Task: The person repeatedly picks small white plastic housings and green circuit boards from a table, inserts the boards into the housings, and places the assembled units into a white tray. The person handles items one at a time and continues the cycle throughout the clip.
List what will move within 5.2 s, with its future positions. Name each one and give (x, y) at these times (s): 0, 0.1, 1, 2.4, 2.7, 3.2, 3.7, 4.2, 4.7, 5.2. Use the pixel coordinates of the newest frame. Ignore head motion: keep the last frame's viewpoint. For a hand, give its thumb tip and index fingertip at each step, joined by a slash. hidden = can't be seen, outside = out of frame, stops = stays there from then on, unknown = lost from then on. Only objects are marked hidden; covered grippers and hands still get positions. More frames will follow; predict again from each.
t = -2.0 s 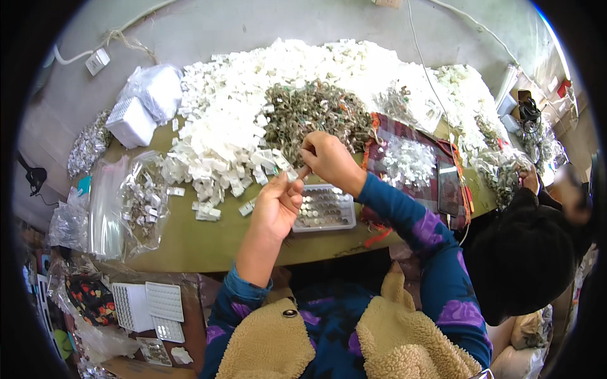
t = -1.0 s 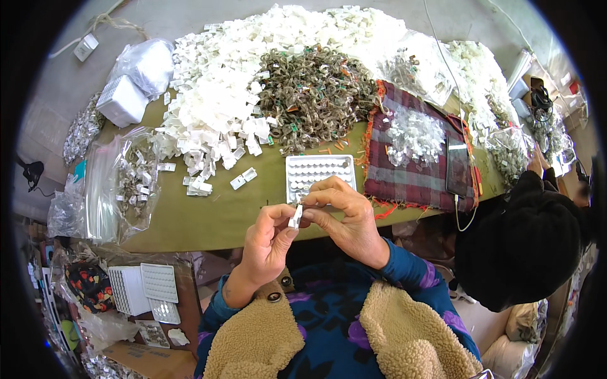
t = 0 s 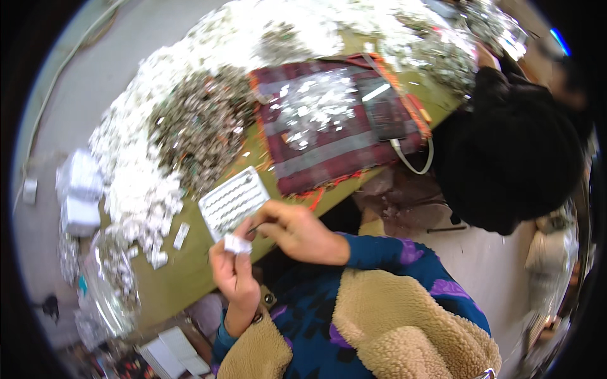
white hinged plastic housing: (237, 245) (235, 239) (232, 239) (234, 261) (235, 256) (236, 254) (247, 242) (250, 237) stops
green circuit board with coiled wire: (254, 228) (258, 227) (242, 240) (265, 247) (259, 253) (259, 258) hidden hidden hidden hidden
left hand: (242, 251)/(233, 235) (240, 247)/(235, 232) (235, 248)/(236, 236) (248, 263)/(235, 256) (245, 258)/(236, 253) (231, 260)/(245, 248) (245, 251)/(252, 239) (251, 248)/(255, 233) stops
right hand: (262, 230)/(259, 226) (263, 229)/(261, 227) (248, 251)/(244, 240) (262, 256)/(263, 250) (265, 252)/(261, 250) (267, 261)/(268, 260) (276, 202)/(271, 195) (270, 190)/(270, 184) (267, 194)/(262, 188) (267, 178)/(252, 173)

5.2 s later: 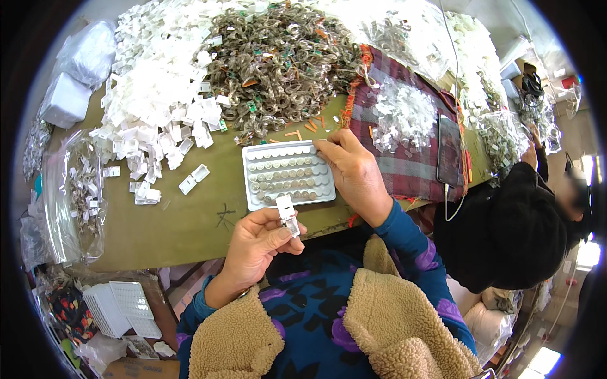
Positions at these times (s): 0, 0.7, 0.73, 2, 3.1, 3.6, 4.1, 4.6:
white hinged plastic housing: (288, 215) (291, 226) (290, 227) (283, 214) (272, 237) (289, 250) (309, 250) (307, 229)
left hand: (285, 229)/(292, 213) (280, 235)/(292, 231) (279, 235)/(291, 231) (280, 221)/(290, 211) (276, 249)/(279, 241) (271, 244)/(291, 242) (301, 248)/(303, 237) (293, 222)/(306, 217)
right hand: (332, 160)/(320, 146) (306, 240)/(295, 236) (307, 241)/(297, 235) (317, 203)/(319, 195) (293, 238)/(283, 225) (294, 264)/(296, 252) (382, 195)/(390, 189) (401, 156)/(403, 154)

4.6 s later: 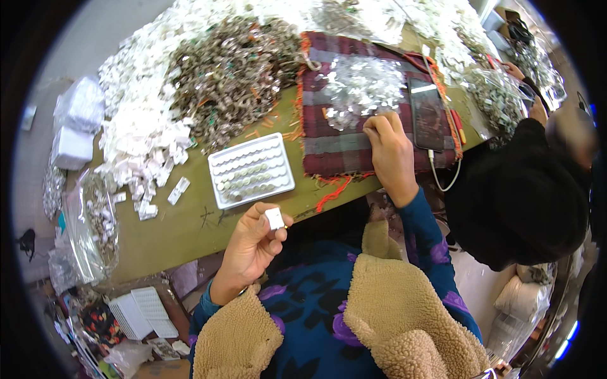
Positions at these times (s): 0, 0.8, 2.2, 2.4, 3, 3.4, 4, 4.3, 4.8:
white hinged plastic housing: (275, 219) (244, 233) hidden hidden hidden hidden hidden hidden hidden
white hinged plastic housing: (178, 190) (178, 190) (189, 214) (191, 211) (186, 221) (203, 231) (238, 244) (227, 247) (226, 230)
green circuit board with coiled wire: hidden hidden (209, 123) (206, 144) (203, 219) (228, 230) (246, 208) (244, 231) (238, 238)
left hand: (258, 214)/(274, 208) (245, 235)/(251, 226) (187, 221)/(196, 208) (187, 217)/(199, 204) (176, 231)/(190, 215) (194, 238)/(211, 224) (235, 249)/(246, 234) (225, 254)/(230, 233) (222, 237)/(233, 219)
right hand: (366, 130)/(367, 127) (255, 239)/(232, 225) (227, 141)/(223, 141) (237, 126)/(235, 126) (201, 200)/(200, 199) (241, 240)/(236, 229) (252, 213)/(253, 208) (250, 232)/(249, 228) (244, 239)/(245, 235)

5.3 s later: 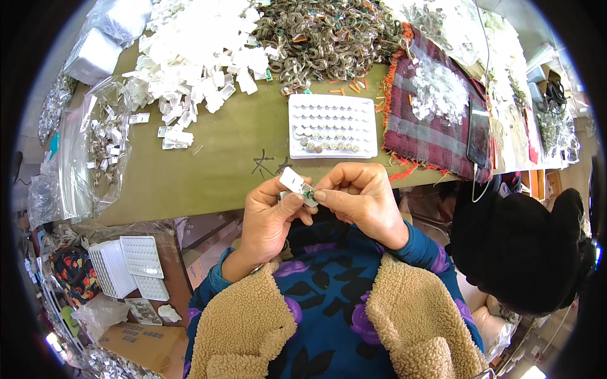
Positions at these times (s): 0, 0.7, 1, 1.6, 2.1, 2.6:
white hinged plastic housing: (298, 187) (290, 187) (288, 200) (292, 196) (309, 186) (324, 176)
green circuit board with coiled wire: (310, 194) (311, 190) (319, 206) (337, 209) (321, 205) (346, 196)
left hand: (295, 194)/(306, 178) (303, 198)/(302, 180) (307, 208)/(295, 195) (297, 204)/(301, 190) (310, 199)/(316, 190) (326, 182)/(332, 172)
right hand: (319, 193)/(320, 196) (310, 206)/(308, 191) (326, 214)/(325, 204) (318, 209)/(323, 209) (322, 196)/(321, 190) (352, 158)/(357, 147)

